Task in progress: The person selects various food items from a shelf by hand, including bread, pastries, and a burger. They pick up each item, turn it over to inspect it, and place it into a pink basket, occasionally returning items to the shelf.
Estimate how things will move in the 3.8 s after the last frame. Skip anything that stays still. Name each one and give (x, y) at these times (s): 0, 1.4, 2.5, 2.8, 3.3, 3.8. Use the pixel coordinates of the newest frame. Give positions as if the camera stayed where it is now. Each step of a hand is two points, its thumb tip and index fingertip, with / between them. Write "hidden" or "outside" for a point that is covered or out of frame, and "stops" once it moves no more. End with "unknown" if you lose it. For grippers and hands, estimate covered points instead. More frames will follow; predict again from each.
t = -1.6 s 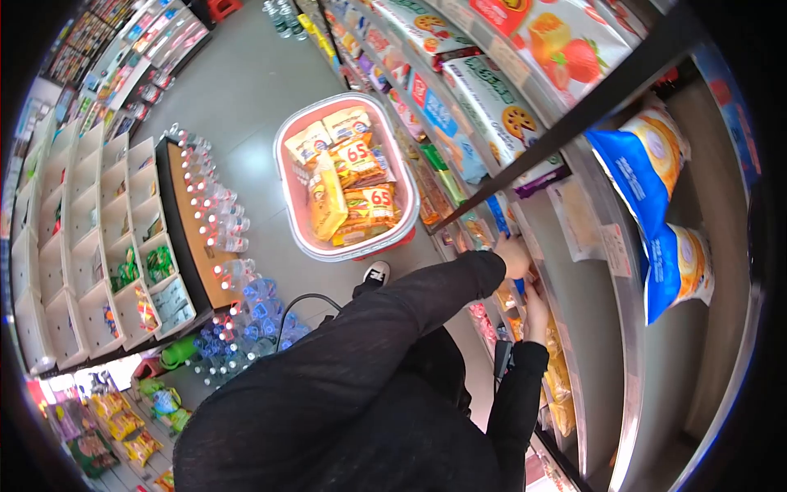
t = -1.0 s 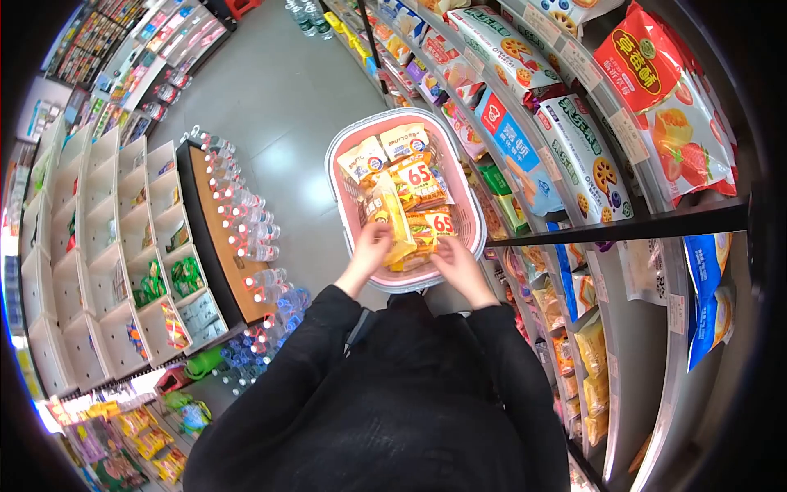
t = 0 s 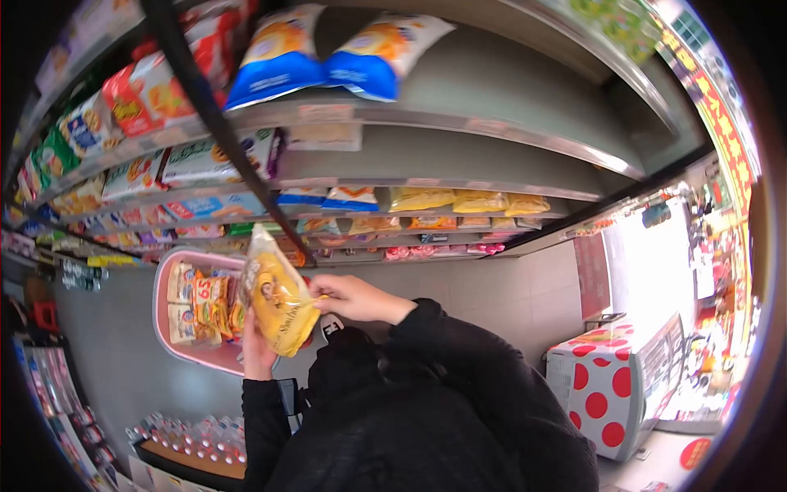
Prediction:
yellow Showhos bread bag: (278, 295) (566, 217) (558, 208) stops
left hand: (250, 310)/(267, 297) (559, 202)/(558, 203) (510, 265)/(507, 258) (413, 291)/(406, 282) (239, 327)/(239, 320) (244, 323)/(251, 327)
right hand: (316, 306)/(317, 299) (581, 223)/(574, 222) (527, 286)/(517, 283) (476, 299)/(467, 296) (311, 312)/(302, 308) (248, 298)/(253, 281)

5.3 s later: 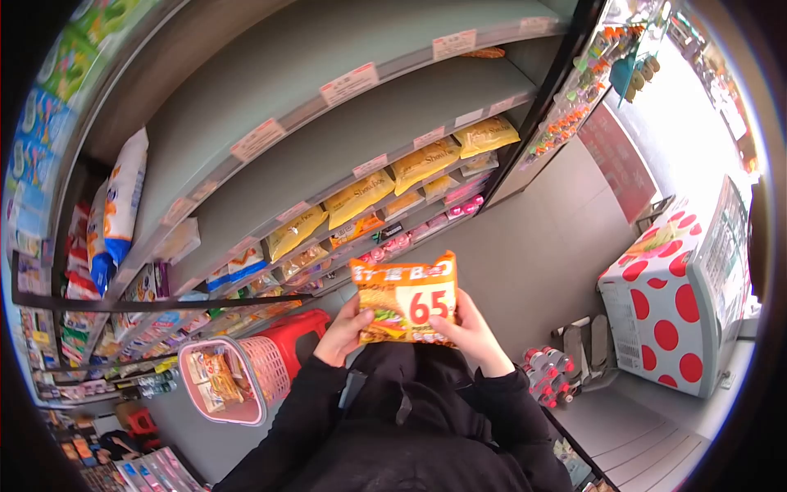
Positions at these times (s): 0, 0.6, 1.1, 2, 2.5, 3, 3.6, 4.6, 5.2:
yellow Showhos bread bag: (486, 135) (486, 135) (494, 141) (410, 174) (360, 196) (419, 152) stops
orange burger packet: (406, 299) (490, 213) (503, 181) (486, 187) (465, 239) (482, 204) (476, 163) (468, 181) (474, 194)
left hand: (372, 311)/(381, 287) (450, 179)/(467, 188) (467, 142)/(460, 159) (421, 166)/(420, 161) (339, 189)/(325, 182) (479, 211)/(454, 200) (446, 167)/(445, 163) (467, 191)/(430, 176) (463, 200)/(431, 186)
right hand: (431, 320)/(438, 288) (521, 229)/(508, 220) (538, 181)/(517, 176) (521, 183)/(493, 156) (500, 243)/(478, 219) (516, 205)/(499, 197) (514, 188)/(513, 172) (509, 210)/(511, 198) (524, 215)/(525, 204)

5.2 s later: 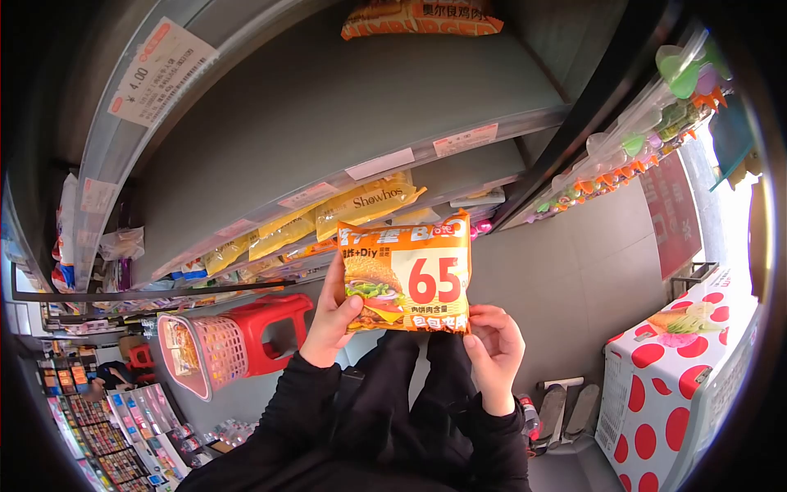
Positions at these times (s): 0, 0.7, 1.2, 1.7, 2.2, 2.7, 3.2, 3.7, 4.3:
yellow Showhos bread bag: (285, 223) (285, 223) (285, 223) (285, 223) (285, 223) (285, 223) (285, 223) (285, 223) (288, 187)
orange burger packet: (406, 274) (357, 226) (438, 80) (452, 74) stops
left hand: (359, 299)/(349, 246) (264, 272)/(273, 177) (374, 58)/(390, 51) (256, 173)/(254, 131) (267, 260)/(276, 246) (273, 324)/(282, 312) (349, 298)/(353, 288) (347, 233)/(343, 213) (282, 220)/(253, 201)
right hand: (467, 335)/(477, 318) (448, 294)/(471, 206) (485, 64)/(511, 42) (481, 125)/(506, 58) (348, 195)/(363, 176) (350, 316)/(351, 289) (411, 318)/(412, 302) (410, 217)/(424, 188) (352, 188)/(383, 153)

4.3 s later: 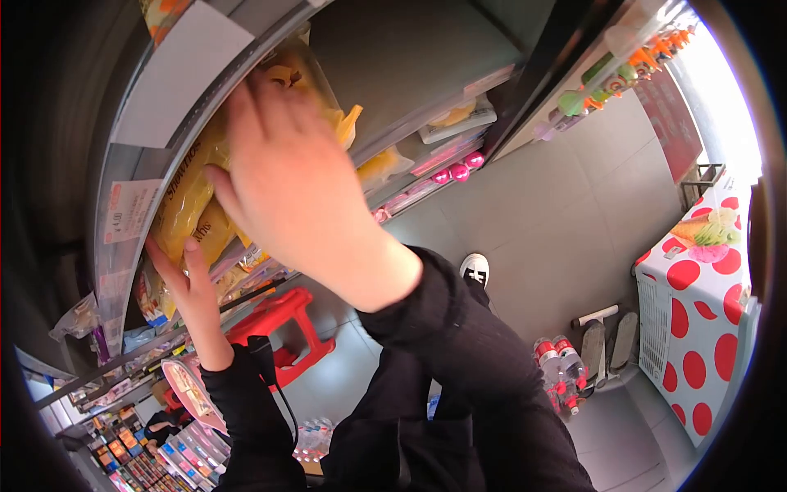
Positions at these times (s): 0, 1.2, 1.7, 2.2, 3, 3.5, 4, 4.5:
yellow Showhos bread bag: (191, 191) (423, 47) (446, 65) stops
orange burger packet: hidden hidden hidden hidden (178, 404) (188, 391) (177, 424) (165, 441)
left hand: (185, 241)/(151, 228) (371, 115)/(354, 62) (361, 215)/(351, 148) (315, 453)/(310, 429) (201, 420)/(199, 414) (197, 399)/(204, 393) (189, 437)/(186, 429) (168, 453)/(157, 424)
right hand: (226, 162)/(249, 81) (461, 75)/(504, 25) (491, 219)/(489, 174) outside/(372, 485) (186, 437)/(182, 428) (187, 383)/(184, 373) (183, 425)/(182, 408) (191, 475)/(185, 432)

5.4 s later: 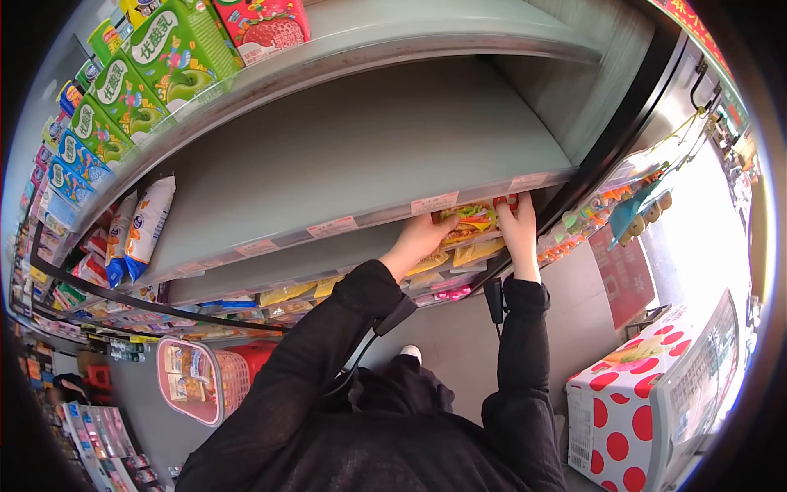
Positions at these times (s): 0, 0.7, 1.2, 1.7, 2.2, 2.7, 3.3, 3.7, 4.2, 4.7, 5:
white and purple blueberry pastry packet: (197, 363) (197, 363) (197, 363) (197, 363) (197, 363) (197, 363) (196, 365) (186, 371) (221, 382) (353, 284) (389, 219)
left hand: (458, 218)/(447, 206) (464, 222)/(448, 197) (355, 323)/(358, 301) (295, 383)/(290, 368) (221, 409)/(222, 403) (202, 386)/(205, 385) (195, 378)/(198, 378) (187, 380)/(186, 381) (201, 394)/(202, 383) (315, 294)/(317, 297) (357, 224)/(358, 226)
right hand: (501, 201)/(510, 184) (509, 213)/(529, 189) (460, 297)/(468, 273) (346, 371)/(339, 362) (254, 390)/(249, 384) (196, 377)/(197, 368) (197, 381)/(198, 375) (205, 381)/(204, 374) (242, 384)/(247, 375) (387, 318)/(391, 293) (421, 238)/(429, 227)

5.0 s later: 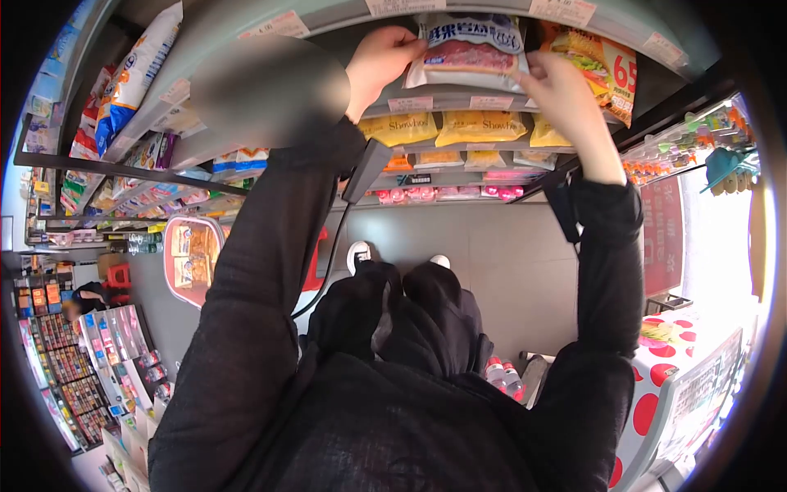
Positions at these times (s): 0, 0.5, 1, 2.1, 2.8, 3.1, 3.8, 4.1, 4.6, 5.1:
white and purple blueberry pastry packet: (469, 52) (479, 63) (475, 65) (475, 65) (475, 65) (475, 65) (475, 65) (475, 65) (475, 65) hidden
long narrow yellow snack packet: (230, 268) (230, 268) (230, 268) (230, 268) (226, 264) (214, 264) (201, 237) (318, 219) (547, 24) outside
left hand: (426, 45)/(426, 51) (437, 63)/(441, 71) (368, 100)/(374, 78) (197, 292)/(202, 288) (227, 285)/(228, 287) (206, 279)/(210, 282) (170, 292)/(176, 285) (246, 302)/(265, 248) (565, 29)/outside outside
right hand: (519, 73)/(527, 66) (537, 71)/(534, 68) (517, 150)/(516, 130) (203, 291)/(204, 286) (207, 276)/(209, 276) (201, 278)/(203, 278) (178, 256)/(185, 243) (261, 266)/(271, 211) outside outside

